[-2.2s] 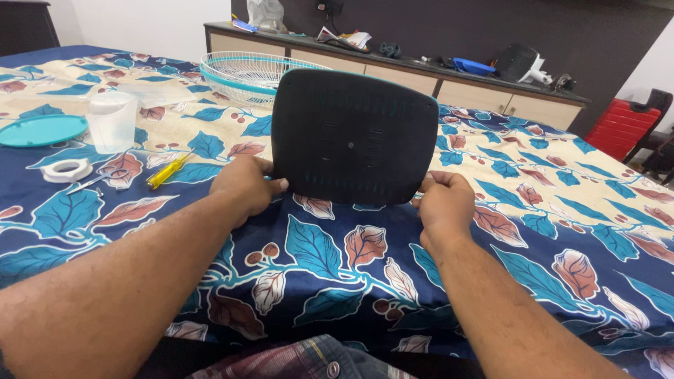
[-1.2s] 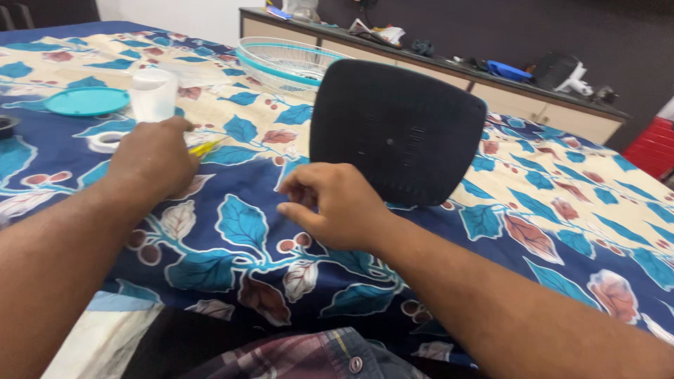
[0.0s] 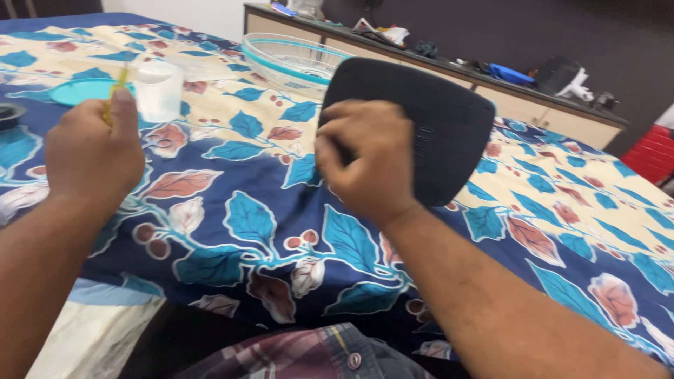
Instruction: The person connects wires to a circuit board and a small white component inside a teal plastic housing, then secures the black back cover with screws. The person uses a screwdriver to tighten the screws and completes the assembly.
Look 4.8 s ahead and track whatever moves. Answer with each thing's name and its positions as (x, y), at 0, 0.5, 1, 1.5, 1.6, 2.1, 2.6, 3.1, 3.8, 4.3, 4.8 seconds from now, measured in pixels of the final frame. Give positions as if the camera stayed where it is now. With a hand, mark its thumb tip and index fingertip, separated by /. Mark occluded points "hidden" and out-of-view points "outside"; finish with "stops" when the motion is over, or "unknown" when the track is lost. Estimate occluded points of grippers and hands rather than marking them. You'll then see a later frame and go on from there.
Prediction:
yellow screwdriver: (120, 82) (282, 131) (284, 145) (288, 165) (292, 170) (297, 178) (301, 175) (303, 176) (291, 174) (305, 178) (295, 179)
fan base with black back cover: (413, 132) (393, 132) (395, 127) (401, 127) stops
left hand: (127, 101)/(127, 128) (277, 146)/(267, 148) (289, 155)/(274, 148) (292, 174)/(275, 156) (294, 180)/(278, 164) (303, 183)/(293, 173) (301, 182)/(294, 175) (300, 177)/(292, 181) (301, 181)/(292, 168) (297, 184)/(282, 182) (304, 185)/(295, 168)
right hand: (325, 146)/(326, 140) (429, 161)/(466, 140) (424, 163)/(457, 145) (459, 132)/(510, 125) (424, 139)/(438, 147) (304, 165)/(296, 175) (306, 162)/(299, 175) (306, 162)/(300, 178) (301, 157)/(299, 178) (308, 170)/(301, 177) (304, 163)/(298, 176)

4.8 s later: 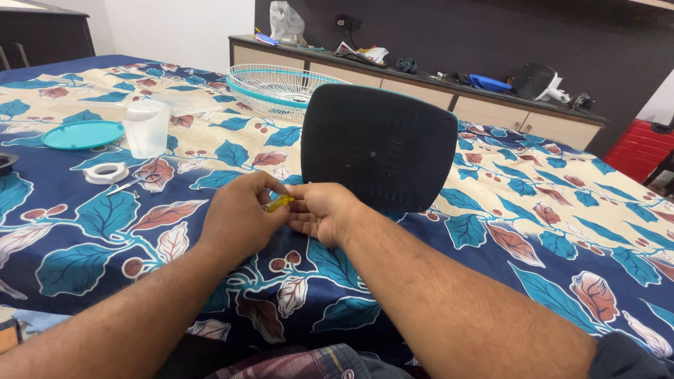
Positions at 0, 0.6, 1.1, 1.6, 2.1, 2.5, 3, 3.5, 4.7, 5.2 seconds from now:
yellow screwdriver: (280, 202) (276, 204) (287, 200) (280, 203) (278, 200) (281, 204) (291, 201) (290, 196) (285, 187) (277, 182)
left hand: (288, 207)/(279, 191) (283, 209)/(273, 197) (282, 205)/(272, 202) (292, 214)/(278, 186) (283, 202)/(275, 197) (288, 204)/(283, 194) (288, 205)/(277, 207) (280, 192)/(267, 208) (278, 181)/(282, 198) (296, 174)/(271, 171)
right hand: (289, 187)/(284, 199) (287, 187)/(284, 202) (291, 191)/(285, 201) (292, 188)/(287, 201) (292, 185)/(290, 201) (288, 185)/(285, 203) (293, 189)/(296, 193) (416, 163)/(462, 155) (402, 177)/(403, 174) (401, 178)/(409, 170)

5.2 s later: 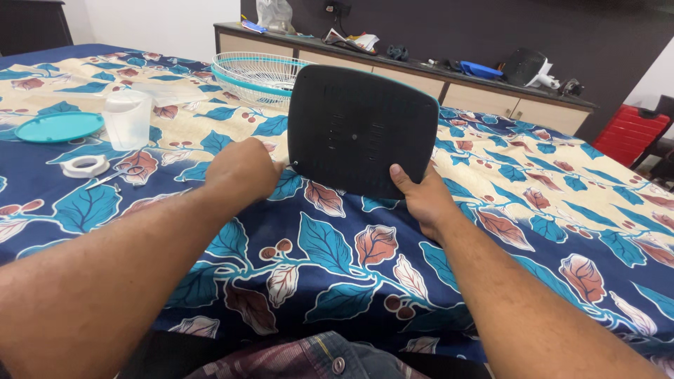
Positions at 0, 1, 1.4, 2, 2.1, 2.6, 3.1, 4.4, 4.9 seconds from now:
yellow screwdriver: (266, 171) (247, 160) (175, 160) (150, 152) (105, 139) (22, 147) hidden hidden hidden
left hand: (286, 163)/(261, 159) (260, 163)/(249, 160) (185, 171)/(156, 174) (168, 152)/(140, 150) (119, 140)/(85, 141) (33, 165)/outside (63, 166)/(46, 155) (92, 175)/(84, 171) (231, 158)/(218, 140)
right hand: (392, 165)/(401, 157) (394, 164)/(401, 163) (393, 166)/(402, 163) (444, 152)/(468, 153) (437, 148)/(467, 140) (279, 176)/(290, 174) (161, 168)/(166, 149) (210, 176)/(205, 167) (422, 192)/(429, 190)

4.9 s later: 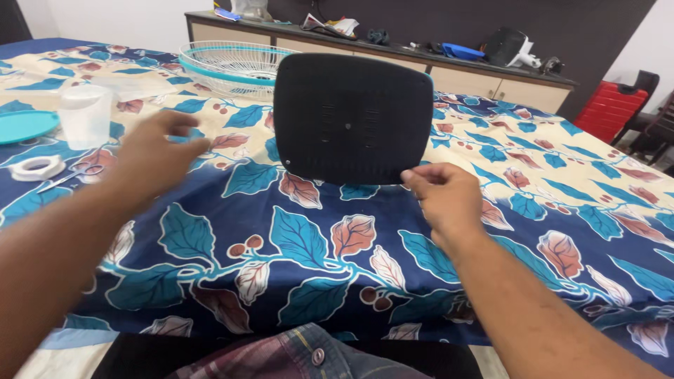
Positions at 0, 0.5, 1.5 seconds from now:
small silver screw: (403, 181) (408, 183) (428, 83)
left hand: (207, 147)/(191, 129) (295, 162)/(268, 118) (297, 158)/(284, 133)
right hand: (406, 175)/(412, 173) (407, 184)/(410, 179) (428, 79)/(436, 84)

